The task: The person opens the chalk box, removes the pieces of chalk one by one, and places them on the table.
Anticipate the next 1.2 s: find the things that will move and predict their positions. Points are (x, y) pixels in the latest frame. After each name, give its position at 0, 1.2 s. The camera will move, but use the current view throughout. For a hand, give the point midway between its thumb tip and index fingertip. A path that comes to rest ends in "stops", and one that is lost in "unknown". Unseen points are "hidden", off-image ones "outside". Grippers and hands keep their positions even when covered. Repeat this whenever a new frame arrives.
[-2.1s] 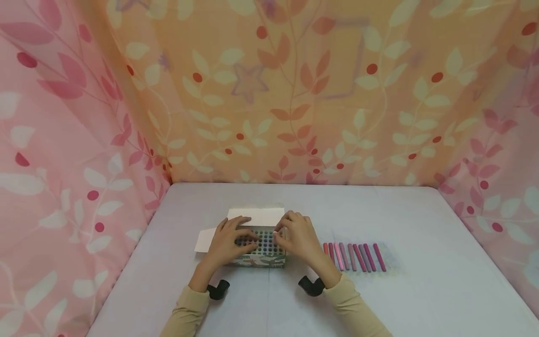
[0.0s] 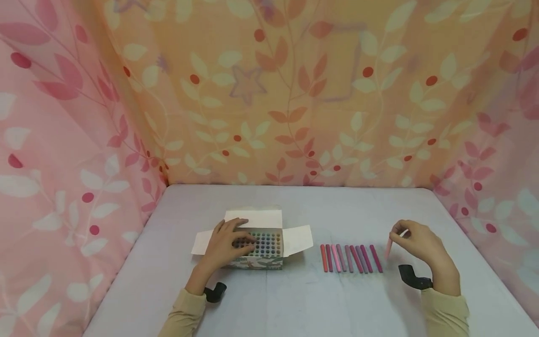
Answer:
right hand: (391, 237) (383, 245)

